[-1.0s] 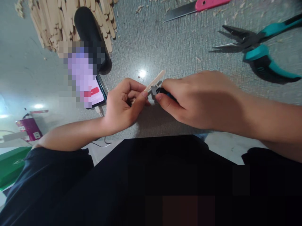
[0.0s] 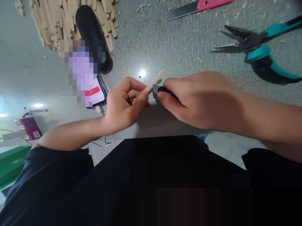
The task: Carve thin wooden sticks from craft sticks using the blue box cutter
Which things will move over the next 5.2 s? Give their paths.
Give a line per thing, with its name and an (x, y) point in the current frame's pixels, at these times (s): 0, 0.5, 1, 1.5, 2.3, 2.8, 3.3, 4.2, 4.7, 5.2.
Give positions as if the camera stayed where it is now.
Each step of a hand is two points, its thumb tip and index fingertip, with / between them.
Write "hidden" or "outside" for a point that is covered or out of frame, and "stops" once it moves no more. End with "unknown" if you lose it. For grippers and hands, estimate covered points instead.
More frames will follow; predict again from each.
blue box cutter: (168, 94) (166, 93) (165, 91) (166, 87) (168, 87) (166, 86) (163, 86) (200, 97) (196, 51) (180, 60)
slotted wooden craft stick: (152, 83) (153, 82) (151, 81) (151, 81) (154, 81) (155, 83) (155, 83) (152, 80) (136, 69) (142, 75)
left hand: (152, 91)/(145, 96) (154, 90)/(145, 94) (153, 90)/(144, 94) (153, 89)/(142, 94) (155, 88)/(143, 93) (151, 88)/(143, 94) (155, 89)/(144, 95) (156, 85)/(143, 91) (141, 80)/(133, 86) (148, 86)/(142, 81)
right hand: (159, 93)/(167, 97) (155, 92)/(161, 102) (155, 92)/(166, 106) (157, 90)/(163, 103) (158, 91)/(179, 106) (154, 90)/(180, 103) (153, 91)/(180, 104) (152, 67)/(179, 96) (174, 60)/(184, 44) (160, 68)/(162, 60)

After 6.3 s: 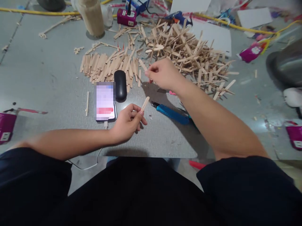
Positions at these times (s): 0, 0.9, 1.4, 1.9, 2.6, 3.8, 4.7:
blue box cutter: (171, 114) (171, 114) (171, 114) (171, 114) (171, 114) (171, 114) (174, 108)
slotted wooden craft stick: (143, 107) (147, 109) (150, 113) (138, 104) (127, 98) stops
plain wooden craft stick: (144, 67) (160, 115) (153, 114) (171, 113) (151, 137) (149, 89) (151, 118)
left hand: (146, 111)/(139, 114) (152, 115)/(142, 116) (149, 118)/(143, 119) (142, 106)/(136, 103) (143, 146)/(139, 125) (152, 154)/(143, 151) (143, 143)/(154, 123)
right hand: (144, 76)/(145, 79) (160, 132)/(154, 124) (151, 126)/(148, 122) (181, 121)/(165, 120) (157, 131)/(155, 135) (154, 94)/(152, 96) (169, 108)/(166, 101)

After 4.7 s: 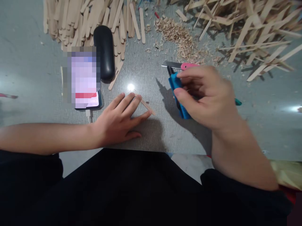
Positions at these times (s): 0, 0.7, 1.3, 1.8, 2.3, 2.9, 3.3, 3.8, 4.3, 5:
blue box cutter: (179, 94) (184, 111) (190, 129) (185, 125) (184, 128) (182, 126) (179, 129) (179, 132) (177, 133) (176, 135)
left hand: (137, 132)/(150, 112) (137, 134)/(152, 111) (139, 136)/(155, 110) (138, 135)/(154, 110) (138, 135)/(153, 111) (139, 135)/(153, 109) (138, 146)/(151, 112) (137, 146)/(152, 107) (137, 147)/(153, 107) (135, 149)/(152, 107)

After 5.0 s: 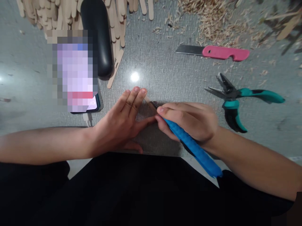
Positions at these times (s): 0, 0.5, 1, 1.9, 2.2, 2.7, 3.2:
blue box cutter: (189, 142) (188, 148) (186, 157) (183, 145) (183, 145) (185, 145) (187, 144)
left hand: (140, 150)/(160, 107) (142, 145)/(162, 107) (142, 144)/(158, 109) (146, 145)/(157, 109) (145, 145)/(157, 108) (144, 146)/(157, 108) (142, 150)/(157, 110)
right hand: (157, 113)/(156, 118) (158, 116)/(156, 121) (161, 124)/(158, 128) (155, 112)/(154, 119) (155, 114)/(153, 120) (157, 113)/(153, 119) (159, 112)/(157, 122)

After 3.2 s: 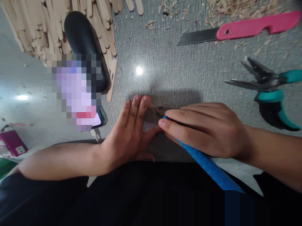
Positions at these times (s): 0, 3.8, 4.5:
plain wooden craft stick: (154, 110) (154, 110) (154, 102)
left hand: (155, 156)/(165, 115) outside/(289, 143) (134, 104)/(137, 102)

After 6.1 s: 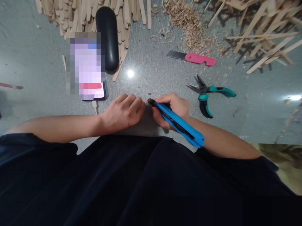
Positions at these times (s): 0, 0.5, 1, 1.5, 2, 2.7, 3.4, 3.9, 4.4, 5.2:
blue box cutter: (177, 123) (173, 127) (179, 128) (175, 126) (173, 126) (174, 127) (170, 127) stops
left hand: (140, 104)/(137, 109) (139, 105)/(138, 110) (140, 103)/(136, 110) (140, 102)/(135, 110) (142, 102)/(136, 110) (137, 102)/(133, 111) (138, 107)/(133, 113) stops
right hand: (150, 109)/(154, 106) (151, 109)/(150, 109) (149, 110)/(153, 108) (151, 108)/(153, 106) (150, 108)/(151, 109) (150, 109)/(152, 107) (145, 110)/(148, 107) (145, 110)/(148, 107) (147, 109)/(146, 112) (146, 110)/(148, 109)

